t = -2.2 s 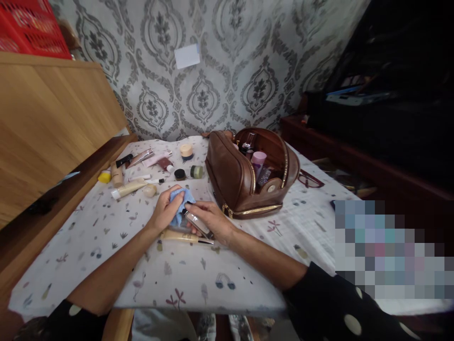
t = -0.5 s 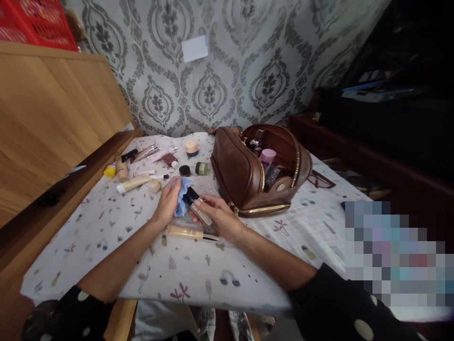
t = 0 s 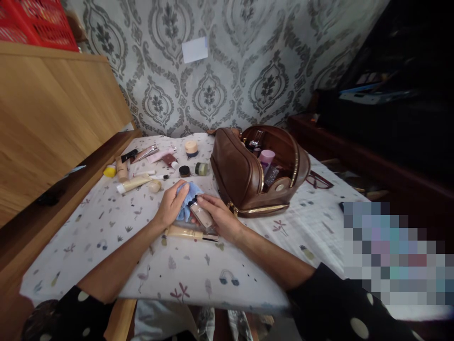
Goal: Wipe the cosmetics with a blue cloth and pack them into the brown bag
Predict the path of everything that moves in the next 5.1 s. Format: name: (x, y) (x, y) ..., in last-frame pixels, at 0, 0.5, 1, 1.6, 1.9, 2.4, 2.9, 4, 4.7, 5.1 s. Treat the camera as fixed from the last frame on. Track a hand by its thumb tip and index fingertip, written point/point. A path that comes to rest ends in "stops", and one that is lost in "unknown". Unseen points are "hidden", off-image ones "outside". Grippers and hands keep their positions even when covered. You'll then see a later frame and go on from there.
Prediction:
blue cloth: (187, 200) (203, 205) (196, 195) (191, 210) (198, 207) (278, 213) (276, 226) (272, 228) hidden hidden
foundation bottle with black cap: (201, 213) (201, 188) (205, 192) (209, 189) (226, 192) (324, 125) (284, 163) hidden (300, 169) (303, 171)
brown leather cosmetics bag: (258, 171) (258, 171) (258, 171) (258, 171) (258, 171) (258, 171) (251, 168) (249, 168) (249, 159) (253, 161)
left hand: (189, 184)/(188, 196) (201, 204)/(210, 191) (194, 192)/(190, 188) (200, 201)/(201, 189) (209, 204)/(212, 190) (278, 214)/(272, 183) (265, 231)/(276, 199) (262, 232)/(274, 199) (273, 175)/(282, 173) (279, 176)/(288, 171)
right hand: (193, 197)/(193, 204) (203, 190)/(205, 191) (205, 187)/(205, 189) (204, 193)/(208, 175) (220, 207)/(213, 175) (312, 138)/(308, 124) (280, 170)/(268, 167) (273, 176)/(276, 174) (289, 173)/(287, 159) (295, 176)/(303, 169)

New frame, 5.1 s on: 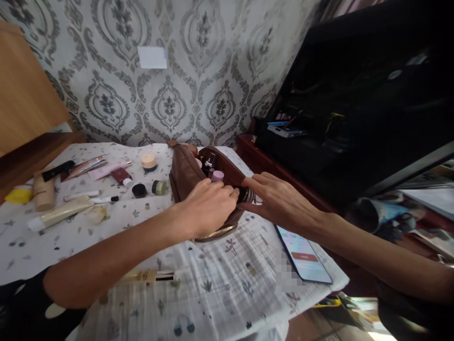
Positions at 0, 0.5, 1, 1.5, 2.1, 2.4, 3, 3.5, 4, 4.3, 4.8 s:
blue cloth: hidden (225, 213) (196, 238) (200, 225) (167, 251) (148, 228) (117, 208) (94, 206) (101, 210) (102, 215) (102, 224)
foundation bottle with black cap: (245, 195) (245, 196) (233, 197) stops
white tube with black cap: (104, 200) (104, 200) (104, 200) (104, 200) (104, 200) (104, 200) (104, 200) (104, 200) (120, 200) (139, 208) (135, 213)
brown leather cosmetics bag: (206, 185) (210, 188) (216, 192) stops
left hand: (227, 204)/(234, 197) (224, 201)/(240, 195) (191, 232)/(203, 229) (197, 222)/(219, 211) (163, 234)/(176, 228) (139, 221)/(150, 214) (104, 207)/(117, 198) (94, 206)/(102, 196) (105, 205)/(118, 198) (120, 214)/(136, 206) (92, 215)/(111, 198)
right hand: (240, 201)/(245, 195) (241, 202)/(237, 179) (245, 214)/(236, 200) (246, 234)/(236, 225) (222, 242)/(209, 236) (179, 242)/(166, 237) (149, 229)/(141, 226) (149, 230)/(141, 232) (149, 231)/(141, 232) (149, 230)/(140, 227) (150, 229)/(141, 225)

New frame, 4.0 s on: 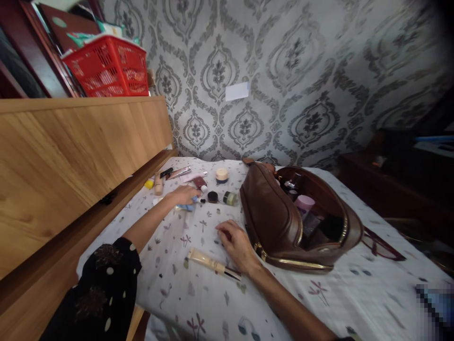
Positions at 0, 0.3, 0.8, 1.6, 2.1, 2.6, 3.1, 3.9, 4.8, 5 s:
blue cloth: (187, 205) (188, 208) (188, 214) (207, 231) (209, 231) (207, 226) (202, 228) (200, 232) (221, 235) (217, 238)
slim pinkish-white tube: hidden hidden hidden hidden hidden (214, 232) (215, 232) (217, 228) (223, 225) (224, 225)
white tube with black cap: (199, 201) (213, 211) (208, 212) stops
left hand: (190, 201)/(198, 199) (200, 211)/(211, 209) (184, 205)/(195, 198) (202, 227)/(206, 230) (209, 230)/(208, 232) (213, 226)/(208, 230) (210, 220)/(200, 231) (206, 223)/(204, 224) (224, 226)/(233, 218) (225, 223)/(232, 222)
right hand: (221, 232)/(215, 231) (222, 231)/(214, 227) (222, 231)/(215, 225) (216, 235)/(212, 228) (214, 239)/(213, 235) (216, 235)/(218, 239) (220, 231)/(215, 228) (226, 225)/(220, 226) (217, 232)/(220, 234) (215, 234)/(218, 237)

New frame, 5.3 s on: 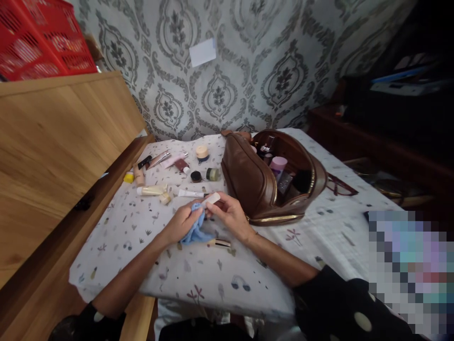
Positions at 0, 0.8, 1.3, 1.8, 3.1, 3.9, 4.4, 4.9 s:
blue cloth: (196, 227) (233, 213) (259, 213) (264, 216) (200, 211) (204, 211) (183, 208) (184, 206)
slim pinkish-white tube: (210, 201) (285, 168) (294, 173) hidden (280, 174) stops
white tube with black cap: (191, 194) (191, 194) (191, 194) (191, 194) (202, 194) (208, 207) (199, 203) (194, 195)
left hand: (202, 205)/(208, 207) (237, 176)/(244, 184) (249, 206)/(276, 195) (253, 208)/(280, 193) (195, 201)/(202, 193) (204, 207)/(203, 206) (185, 188)/(186, 192) (179, 182)/(187, 185)
right hand: (206, 206)/(206, 204) (317, 152)/(313, 150) (301, 162)/(297, 166) (287, 171)/(285, 176) (241, 210)/(231, 213) (207, 206)/(207, 207) (206, 204)/(207, 207) (203, 205)/(205, 207)

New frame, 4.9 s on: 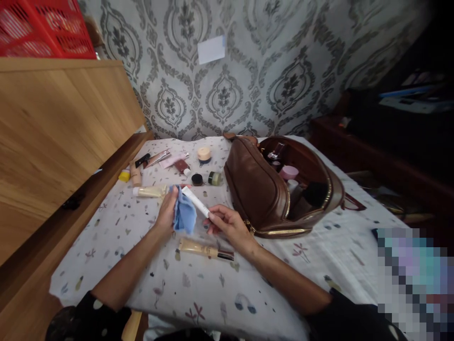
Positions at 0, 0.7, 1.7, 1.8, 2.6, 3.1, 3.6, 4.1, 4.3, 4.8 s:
blue cloth: (184, 213) (189, 220) (189, 225) (200, 233) (193, 225) (195, 226) (197, 231) (198, 236) (202, 235) (192, 237)
white tube with black cap: (196, 202) (196, 209) (195, 205) (195, 200) (194, 201) (196, 203) (198, 205) (208, 208) (222, 206) (244, 210)
left hand: (181, 187)/(188, 189) (184, 189)/(193, 205) (188, 194)/(199, 205) (207, 212)/(205, 207) (201, 201)/(195, 205) (204, 204)/(197, 204) unknown
right hand: (207, 214)/(207, 215) (202, 224)/(204, 225) (206, 222)/(205, 222) (206, 222)/(207, 219) (204, 219)/(211, 220) (211, 220)/(214, 220) (213, 214)/(212, 210) (203, 227)/(209, 223) (208, 223)/(214, 214) (233, 212)/(224, 209)

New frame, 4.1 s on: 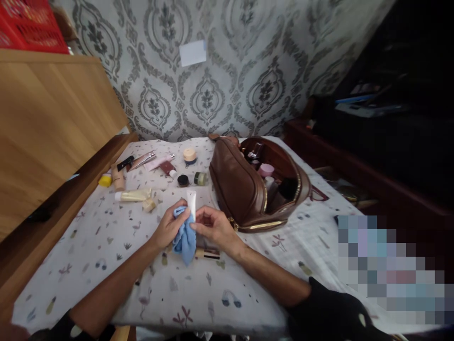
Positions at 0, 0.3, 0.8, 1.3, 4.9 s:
blue cloth: (184, 237) (189, 235) (178, 238) (186, 241) (201, 239)
white tube with black cap: (192, 207) (202, 205) (209, 210) (219, 233) (278, 189)
left hand: (193, 209)/(188, 217) (196, 213)/(197, 209) (190, 214)/(189, 214) (206, 220)/(204, 224) (211, 226)/(205, 235)
right hand: (188, 227)/(195, 222) (192, 223)/(200, 214) (215, 209)/(207, 207) (247, 248)/(228, 234) (300, 179)/(284, 181)

